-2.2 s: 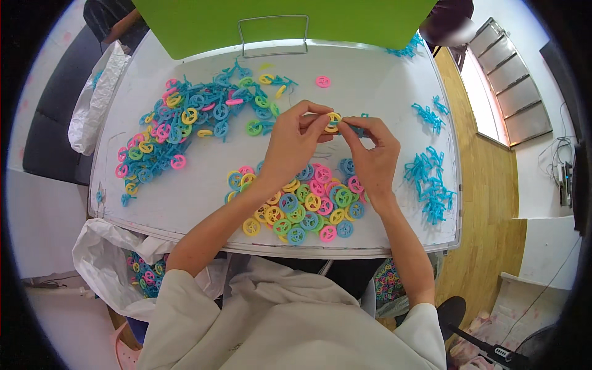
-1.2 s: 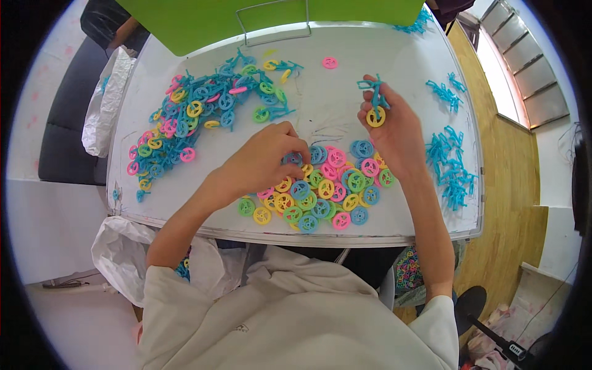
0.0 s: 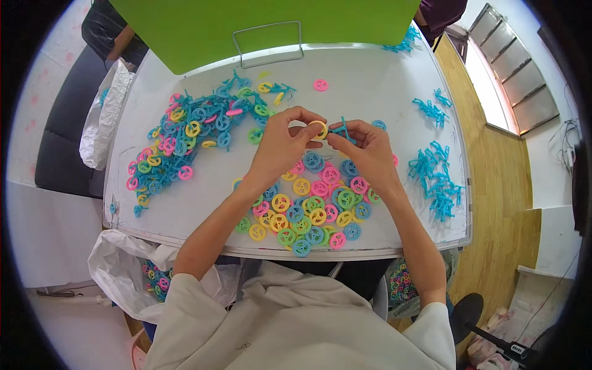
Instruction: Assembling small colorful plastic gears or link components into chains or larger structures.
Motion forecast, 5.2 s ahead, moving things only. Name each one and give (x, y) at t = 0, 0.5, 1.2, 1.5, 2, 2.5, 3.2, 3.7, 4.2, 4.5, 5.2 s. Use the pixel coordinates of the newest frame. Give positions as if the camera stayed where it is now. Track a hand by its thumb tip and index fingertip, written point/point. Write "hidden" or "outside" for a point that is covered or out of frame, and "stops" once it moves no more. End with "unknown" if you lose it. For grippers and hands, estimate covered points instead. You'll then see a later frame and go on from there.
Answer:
yellow plastic wheel: (353, 151) (343, 160) (341, 160) (334, 153) hidden hidden hidden hidden hidden hidden hidden
yellow plastic wheel: (317, 130) (319, 129) (327, 128) (319, 127) hidden hidden (210, 91) stops
blue plastic wheel: hidden hidden hidden hidden (288, 152) (290, 153) (312, 131) (311, 127) (329, 138) (324, 131) (318, 138)
teal plastic bike frame: hidden hidden hidden hidden hidden (434, 106) (414, 101) (397, 91) (356, 110) (356, 113) (380, 118)
teal plastic bike frame: hidden hidden hidden hidden hidden hidden (400, 121) (375, 99) (335, 116) (336, 116) (334, 129)
left hand: (321, 125)/(322, 124) (320, 125)/(320, 123) (320, 129)/(325, 119) (311, 115)/(316, 109) (214, 80)/(213, 70) (288, 154)/(289, 142) (316, 132)/(317, 126) (315, 125)/(315, 123) (333, 139)/(332, 131) (324, 133)/(325, 124) (318, 133)/(319, 129)
right hand: (332, 138)/(331, 130) (331, 140)/(330, 133) (337, 132)/(339, 128) (340, 132)/(339, 121) (414, 112)/(410, 106) (429, 109)/(431, 100) (416, 93)/(410, 93) (399, 87)/(389, 84) (364, 103)/(353, 98) (368, 108)/(357, 101) (386, 109)/(375, 102)

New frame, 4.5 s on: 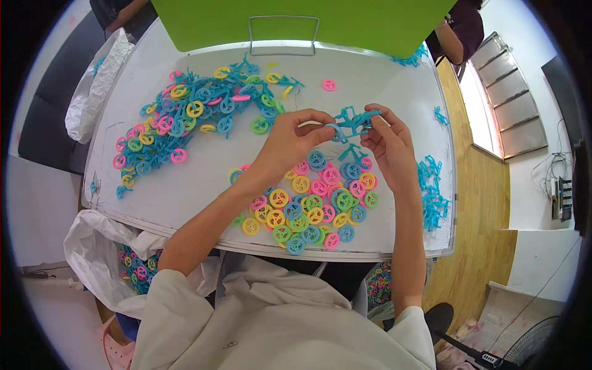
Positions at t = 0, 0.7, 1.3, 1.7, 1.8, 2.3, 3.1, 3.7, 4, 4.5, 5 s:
blue plastic wheel: (334, 132) (325, 138) (340, 144) (333, 128) (339, 135) (329, 123) (319, 135) (326, 126) (330, 127) (333, 127) (336, 124)
teal plastic bike frame: (364, 118) (386, 127) (355, 149) (352, 142) (352, 147) (361, 130) (343, 140) (345, 134) (347, 133) (347, 136) (355, 120)
teal plastic bike frame: (346, 118) (340, 131) hidden hidden hidden (330, 145) stops
left hand: (331, 134)/(333, 124) (324, 132)/(324, 129) (342, 140)/(342, 139) (331, 123)/(335, 124) (337, 128)/(340, 127) (328, 117)/(330, 116) (316, 133)/(321, 132) (322, 122)/(326, 118) (323, 122)/(330, 117) (324, 127)/(330, 120) (326, 127)/(330, 116)
right hand: (377, 116)/(367, 107) (394, 119)/(384, 112) (352, 139)/(347, 135) (352, 131)/(351, 135) (351, 132)/(350, 137) (347, 135)/(344, 121) (337, 147)/(336, 138) (339, 139)/(340, 125) (339, 139)/(343, 120) (336, 140)/(338, 125) (356, 123)/(359, 109)

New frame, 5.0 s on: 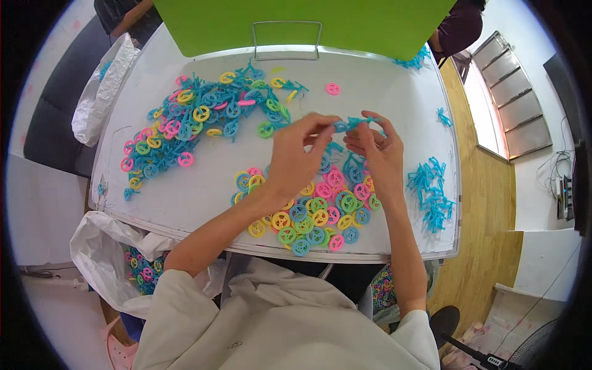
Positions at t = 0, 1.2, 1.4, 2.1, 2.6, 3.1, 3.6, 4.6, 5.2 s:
blue plastic wheel: (339, 127) hidden hidden hidden hidden hidden (334, 147) hidden hidden
teal plastic bike frame: (358, 123) (357, 138) (351, 142) (348, 143) (350, 135) (355, 134) (335, 127) hidden hidden
teal plastic bike frame: (333, 148) (333, 148) hidden hidden hidden hidden hidden (347, 131) (361, 132)
blue plastic wheel: (323, 166) (324, 131) (325, 135) (326, 141) (329, 135) (335, 132) (320, 120) hidden hidden
blue plastic wheel: hidden (325, 156) (325, 156) (325, 156) (325, 156) (325, 156) (325, 156) (332, 151) (328, 131)
left hand: (330, 130)/(334, 119) (328, 125)/(333, 122) (329, 129)/(337, 126) (324, 140)/(331, 129) (329, 133)/(330, 125) (330, 132)/(339, 117) (309, 114)/(322, 107) (331, 159)/(327, 147) (331, 133)/(334, 127)
right hand: (359, 126)/(362, 112) (346, 143)/(350, 130) (341, 147)/(343, 133) (338, 152)/(336, 128) (346, 143)/(346, 124) (348, 136)/(348, 131) (369, 130)/(365, 114) (352, 129)/(348, 120) (351, 127)/(351, 127)

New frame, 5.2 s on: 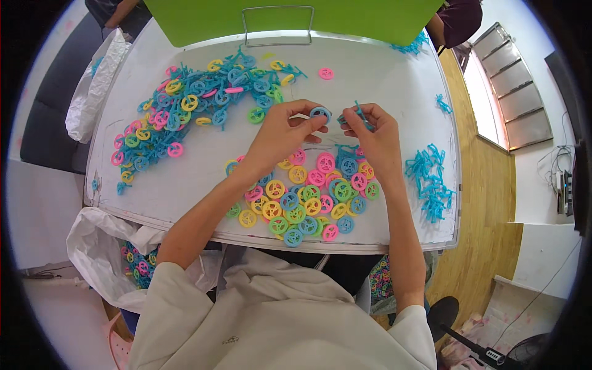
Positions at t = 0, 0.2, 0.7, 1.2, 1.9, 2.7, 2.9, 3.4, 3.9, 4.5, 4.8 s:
teal plastic bike frame: (356, 117) (348, 117) (340, 120) (343, 124) (346, 123) (346, 118) (343, 110) (385, 98) (375, 106) (351, 123) (347, 128)
blue plastic wheel: (320, 116) (323, 118) (314, 121) (322, 125) (324, 115) (324, 111) (322, 109) (381, 121) (384, 123) hidden hidden
blue plastic wheel: (348, 166) (348, 166) (348, 166) (348, 166) (348, 166) (348, 166) (348, 166) (346, 167) (335, 145) (320, 115) (315, 123)
left hand: (325, 118)/(328, 113) (327, 120)/(333, 107) (311, 128)/(317, 119) (312, 126)/(321, 114) (320, 114)/(326, 104) (323, 112)/(322, 102) (318, 109)/(319, 101) (344, 167)/(357, 153) (348, 174)/(359, 166) (324, 110)/(323, 114) (318, 116)/(318, 119)
right hand: (345, 111)/(346, 112) (338, 113)/(337, 117) (328, 122)/(330, 124) (332, 125)/(329, 119) (337, 118)/(338, 113) (340, 115)/(341, 108) (345, 112)/(349, 96) (387, 99)/(377, 92) (371, 107)/(366, 109) (345, 125)/(346, 120) (342, 133)/(339, 126)

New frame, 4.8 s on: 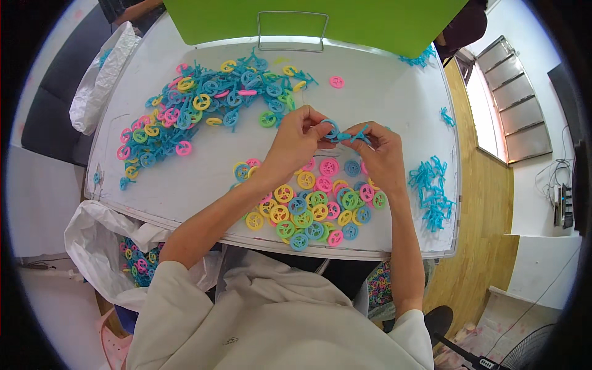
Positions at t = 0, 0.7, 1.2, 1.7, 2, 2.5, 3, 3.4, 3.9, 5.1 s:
teal plastic bike frame: hidden hidden hidden (344, 140) (368, 121) (359, 131) (351, 137) (352, 133) (358, 144) (358, 116)
blue plastic wheel: (329, 130) (338, 122) (338, 125) (260, 64) hidden hidden hidden hidden hidden hidden
pink plastic wheel: (329, 166) (329, 166) (329, 166) (329, 166) (328, 168) (334, 130) (325, 133) (329, 128) (342, 129) (338, 116)
left hand: (328, 124)/(328, 126) (331, 118)/(338, 111) (331, 122)/(338, 118) (265, 71)/(265, 58) (332, 163)/(331, 156) (336, 127)/(334, 126) (328, 131)/(330, 129) (329, 126)/(332, 118) (335, 123)/(342, 118) (331, 118)/(335, 110)
right hand: (350, 141)/(348, 135) (344, 134)/(348, 118) (347, 131)/(351, 117) (350, 142)/(357, 127) (367, 122)/(364, 115) (347, 136)/(347, 127) (337, 141)/(338, 135) (339, 135)/(341, 125) (351, 127)/(349, 122) (353, 122)/(358, 111)

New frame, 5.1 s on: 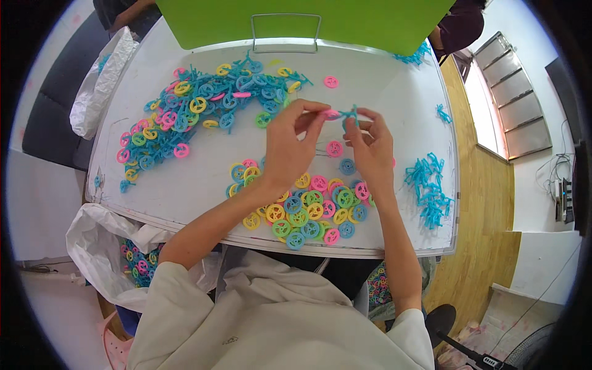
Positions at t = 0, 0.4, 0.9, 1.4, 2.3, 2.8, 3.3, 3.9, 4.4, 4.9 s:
teal plastic bike frame: (351, 115) (358, 105) (361, 120) (347, 137) (346, 129) (345, 130) (352, 124) (347, 133) (351, 130) (251, 68)
pink plastic wheel: (331, 115) (351, 128) hidden hidden (355, 139) (349, 153) (355, 148) (357, 148) (361, 144) hidden
pink plastic wheel: (335, 149) (335, 149) (332, 137) (322, 128) (324, 127) (324, 131) (328, 126) (327, 135) (332, 127) (252, 81)
left hand: (324, 118)/(328, 109) (341, 134)/(348, 121) (328, 137)/(327, 132) (323, 122)/(329, 121) (323, 121)/(326, 116) (321, 127)/(328, 120) (325, 123)/(329, 117) (324, 128)/(331, 125) (328, 122)/(332, 118) (246, 65)/(246, 56)
right hand: (346, 121)/(352, 110) (364, 114)/(355, 104) (357, 125)/(359, 117) (339, 146)/(343, 138) (338, 131)/(341, 116) (336, 136)/(338, 127) (342, 130)/(344, 118) (337, 139)/(339, 129) (339, 136)/(347, 120) (429, 166)/(437, 155)

